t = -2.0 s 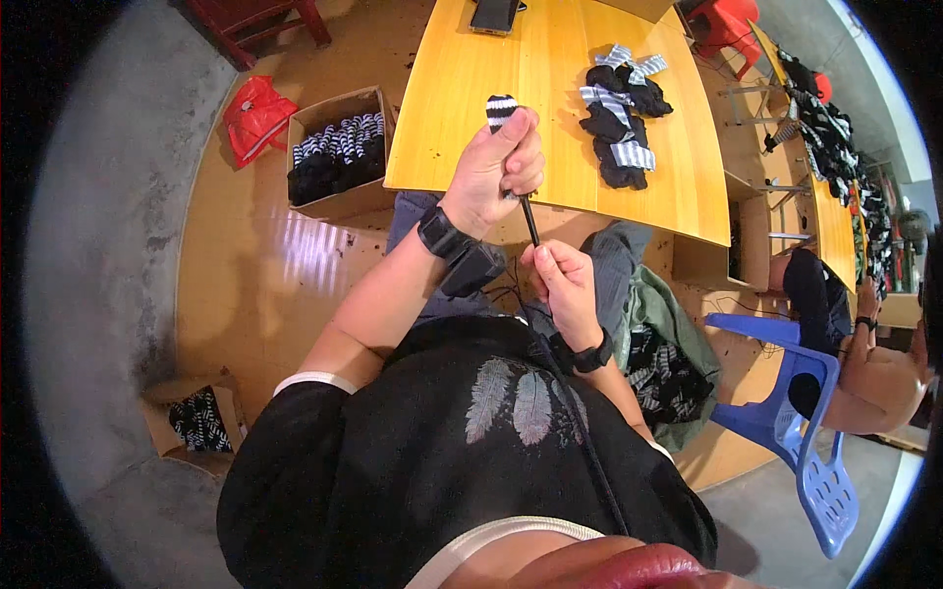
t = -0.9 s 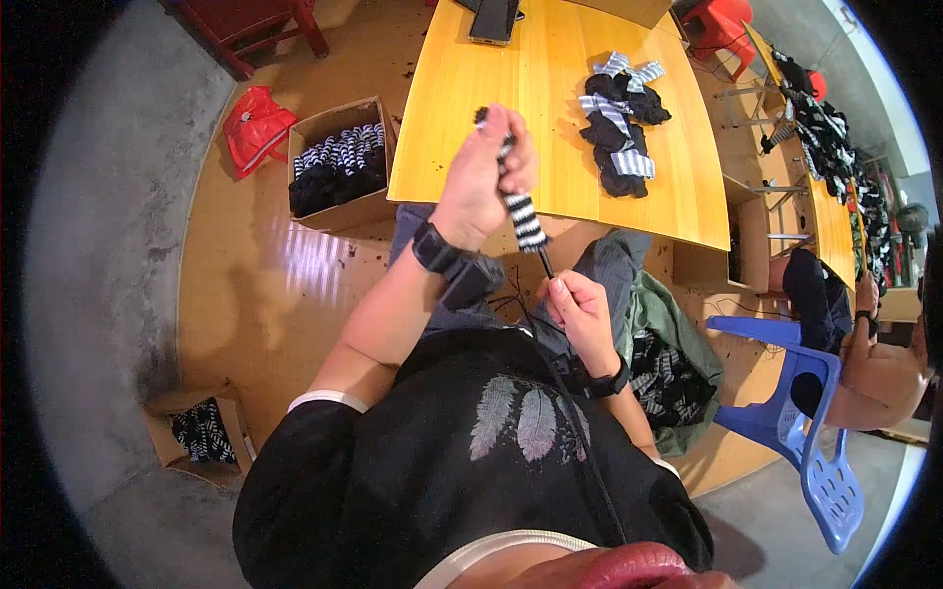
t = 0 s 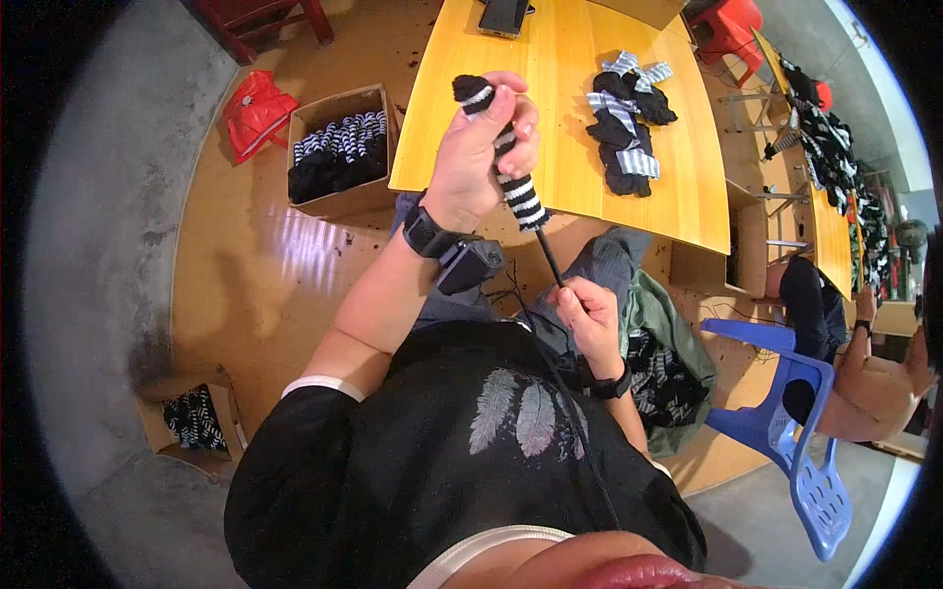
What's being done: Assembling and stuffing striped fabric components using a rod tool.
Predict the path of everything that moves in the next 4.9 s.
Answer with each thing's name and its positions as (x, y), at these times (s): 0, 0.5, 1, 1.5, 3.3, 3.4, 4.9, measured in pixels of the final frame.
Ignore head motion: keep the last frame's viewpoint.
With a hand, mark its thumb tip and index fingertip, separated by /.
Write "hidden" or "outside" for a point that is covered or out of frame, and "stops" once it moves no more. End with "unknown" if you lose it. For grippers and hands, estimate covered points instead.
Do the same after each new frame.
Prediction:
black-and-white striped fabric leg with black boot: (504, 152) (541, 196) (533, 196) (536, 185) (535, 212) (538, 212) (545, 208)
left hand: (498, 88)/(520, 89) (559, 152)/(584, 159) (549, 149)/(562, 153) (536, 125)/(572, 148) (527, 144)/(550, 152) (519, 137)/(537, 147) (551, 188)/(541, 188)
right hand: (560, 292)/(553, 306) (558, 275)/(546, 290) (555, 266)/(546, 276) (555, 275)/(539, 280) (564, 280)/(563, 284) (566, 280)/(569, 286) (576, 284)/(556, 295)

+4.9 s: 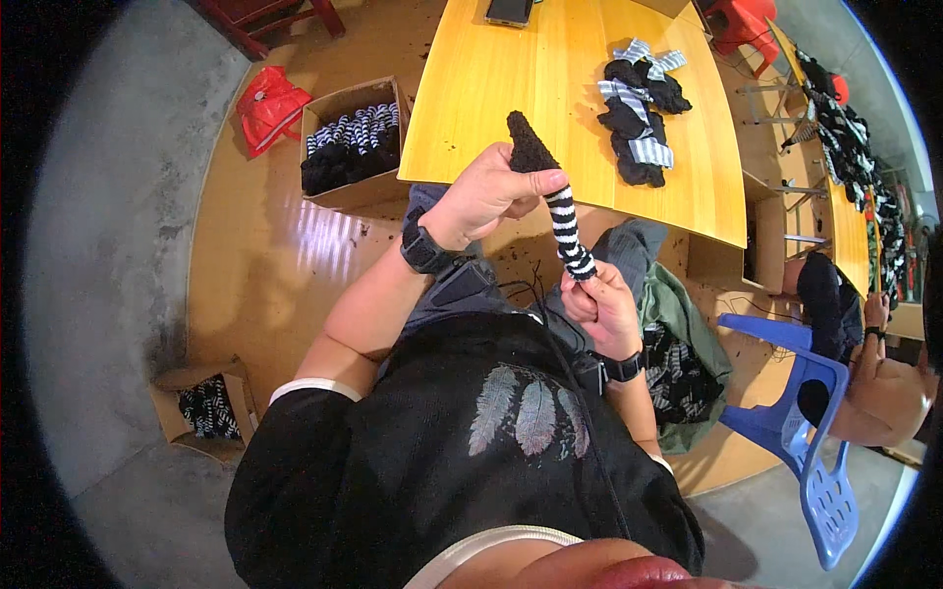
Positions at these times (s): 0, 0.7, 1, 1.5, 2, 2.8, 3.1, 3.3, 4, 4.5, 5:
black-and-white striped fabric leg with black boot: (556, 197) (561, 190) (571, 179) (549, 183) (538, 185) (545, 181) (523, 123) (493, 49) (505, 63) stops
thin dark rod tool: hidden hidden hidden hidden hidden hidden (580, 218) (668, 187) (697, 162) (690, 168) (690, 168)
black-and-white striped fabric leg with black boot: (647, 150) (647, 150) (647, 150) (647, 150) (647, 150) (647, 150) (647, 150) (647, 150) (647, 150) (644, 153) (689, 105)
left hand: (561, 176)/(551, 176) (559, 167)/(551, 178) (507, 166)/(531, 107) (519, 158)/(554, 127) (523, 131)/(528, 149) (523, 150)/(530, 178) (477, 95)/(482, 113) (459, 45)/(465, 52) (517, 117)/(509, 90) (503, 134)/(502, 102) (532, 174)/(538, 163)
right hand: (588, 275)/(567, 287) (586, 263)/(567, 272) (597, 261)/(576, 273) (597, 264)/(575, 284) (591, 267)/(570, 288) (578, 247)/(561, 261) (599, 249)/(585, 262) (663, 243)/(647, 247) (678, 196)/(682, 191) (637, 168)/(643, 149) (714, 108)/(698, 105)

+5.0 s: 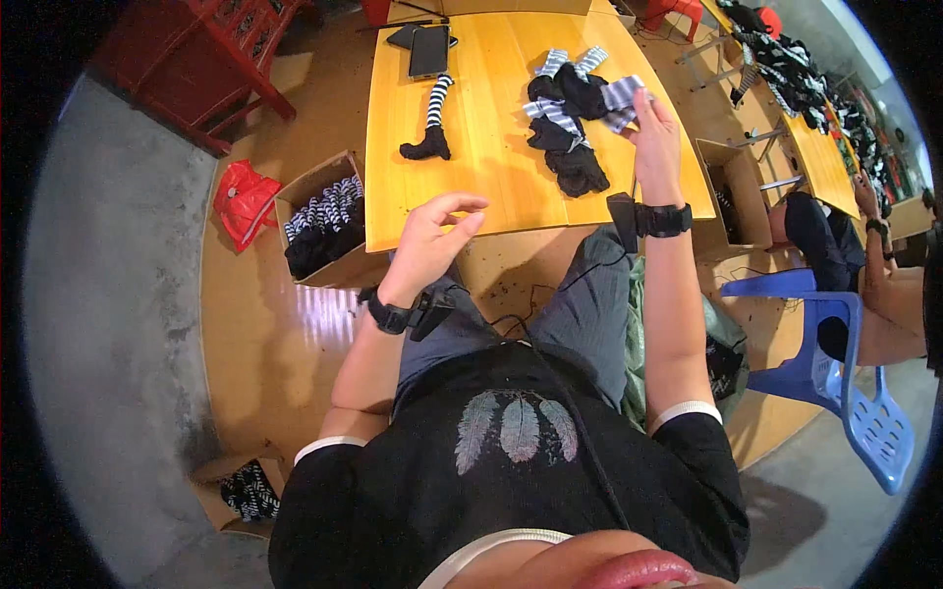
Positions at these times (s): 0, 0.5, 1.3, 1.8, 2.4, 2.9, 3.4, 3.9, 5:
black-and-white striped fabric leg with black boot: (610, 100) (538, 193) (541, 211) (510, 201) (502, 195) (497, 208) (496, 201) (495, 204) (513, 230)
left hand: (479, 217)/(483, 206) (511, 225)/(512, 185) (497, 239)/(493, 218) (518, 233)/(520, 229) (510, 227)/(513, 223) (502, 217)/(512, 227) (519, 227)/(525, 234) (524, 236)/(518, 229) (500, 220)/(509, 224)
right hand: (637, 93)/(622, 96) (560, 173)/(552, 146) (552, 216)/(550, 200) (546, 199)/(539, 199) (526, 230)/(526, 220) (536, 229)/(539, 206) (530, 227)/(536, 207) (538, 226)/(549, 228) (526, 247)/(521, 218)

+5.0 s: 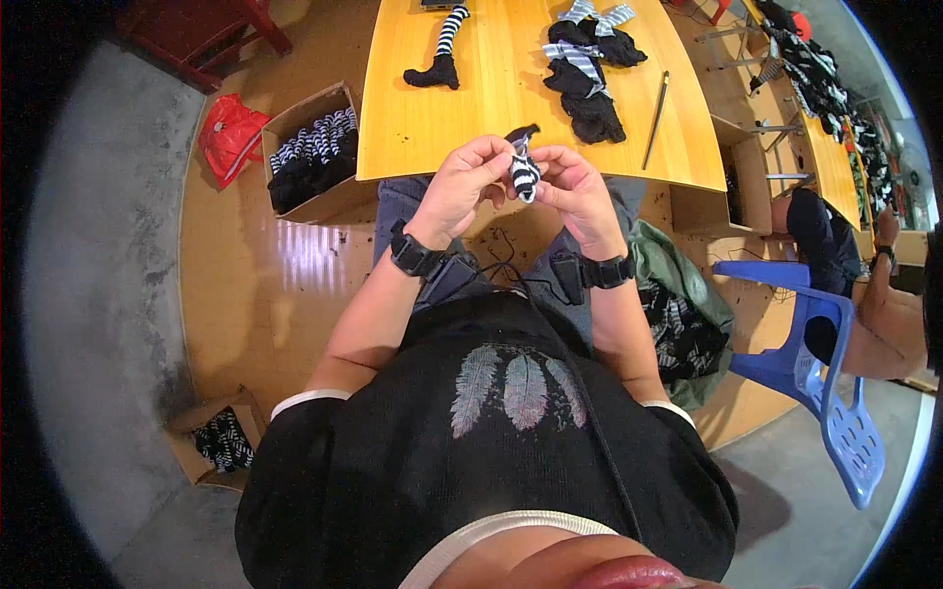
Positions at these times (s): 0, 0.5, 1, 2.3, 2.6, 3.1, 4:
black-and-white striped fabric leg with black boot: (523, 166) (537, 158) (530, 169) (527, 182) (531, 183) (530, 194) (537, 162)
left hand: (507, 156)/(517, 161) (515, 167)/(513, 166) (516, 164)/(511, 170) (521, 166)/(522, 176) (521, 164)/(523, 174) (526, 164)/(530, 179) (520, 175)/(522, 178)
right hand: (533, 188)/(530, 158) (533, 184)/(540, 178) (545, 176)/(554, 180) (523, 215)/(525, 210) (545, 191)/(557, 196) (559, 184)/(543, 173) (538, 178)/(541, 162)

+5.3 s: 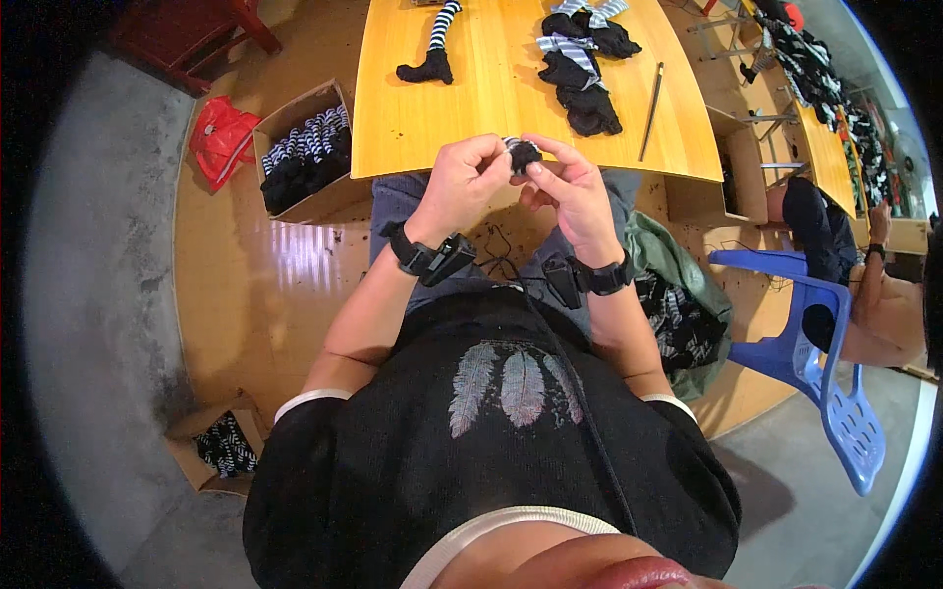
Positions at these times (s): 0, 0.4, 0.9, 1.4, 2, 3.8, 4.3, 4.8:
thin dark rod tool: (651, 112) (651, 112) (651, 112) (651, 112) (653, 108) (516, 193) (520, 203) (523, 213)
black-and-white striped fabric leg with black boot: (522, 158) (521, 159) (522, 173) (512, 169) (470, 97) (463, 104) (529, 113) (472, 106)
left hand: (506, 159)/(501, 171) (511, 174)/(503, 181) (540, 211)/(528, 214) (520, 155)/(527, 163) (468, 55)/(480, 75) (427, 19)/(460, 51) (525, 81)/(544, 130) (430, 30)/(484, 67)
right hand: (534, 167)/(526, 140) (539, 167)/(521, 144) (533, 182)/(534, 169) (520, 183)/(525, 177) (655, 140)/(657, 139) (534, 216)/(521, 229) (544, 207)/(526, 220) (528, 218)/(511, 225)

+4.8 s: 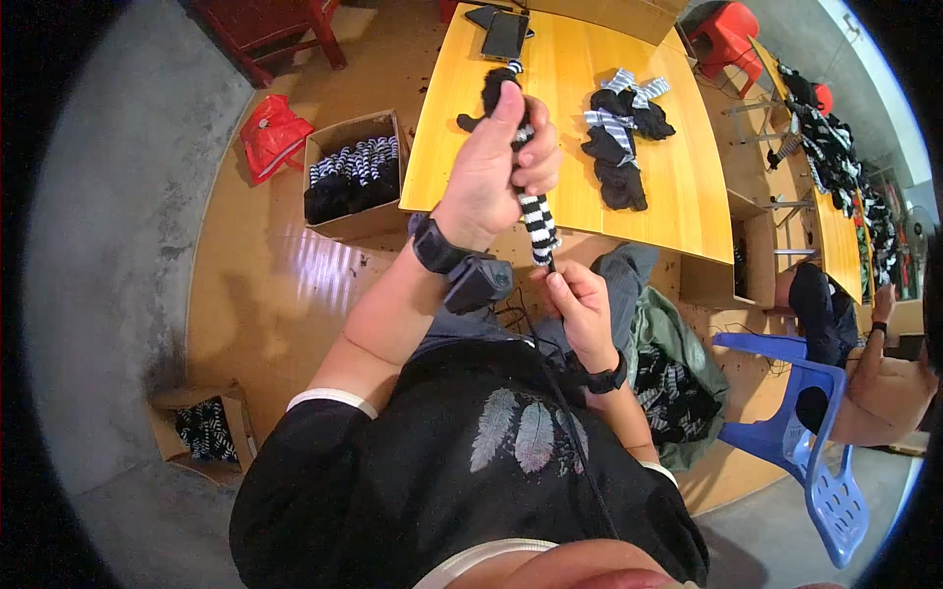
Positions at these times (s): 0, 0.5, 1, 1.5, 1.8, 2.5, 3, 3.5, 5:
thin dark rod tool: (551, 265) (556, 269) (560, 272) (564, 275) (576, 272) (575, 284) (582, 269) hidden (618, 288)
black-and-white striped fabric leg with black boot: (523, 165) (539, 176) (530, 171) (521, 166) (530, 172) (532, 185) (531, 170) (557, 197) (542, 210)
left hand: (500, 92)/(538, 133) (534, 117)/(567, 169) (502, 111)/(545, 115) (474, 86)/(488, 85) (510, 133)/(522, 100) (539, 185)/(530, 163) (533, 153)/(527, 150) (554, 198)/(552, 176) (509, 224)/(520, 188)
right hand: (552, 273)/(535, 277) (557, 267)/(543, 270) (570, 267)/(544, 271) (584, 286)/(565, 299) (598, 283)/(574, 294) (591, 296)/(568, 310) (593, 292)/(578, 296) (590, 278)/(576, 285) (628, 309)/(621, 302)

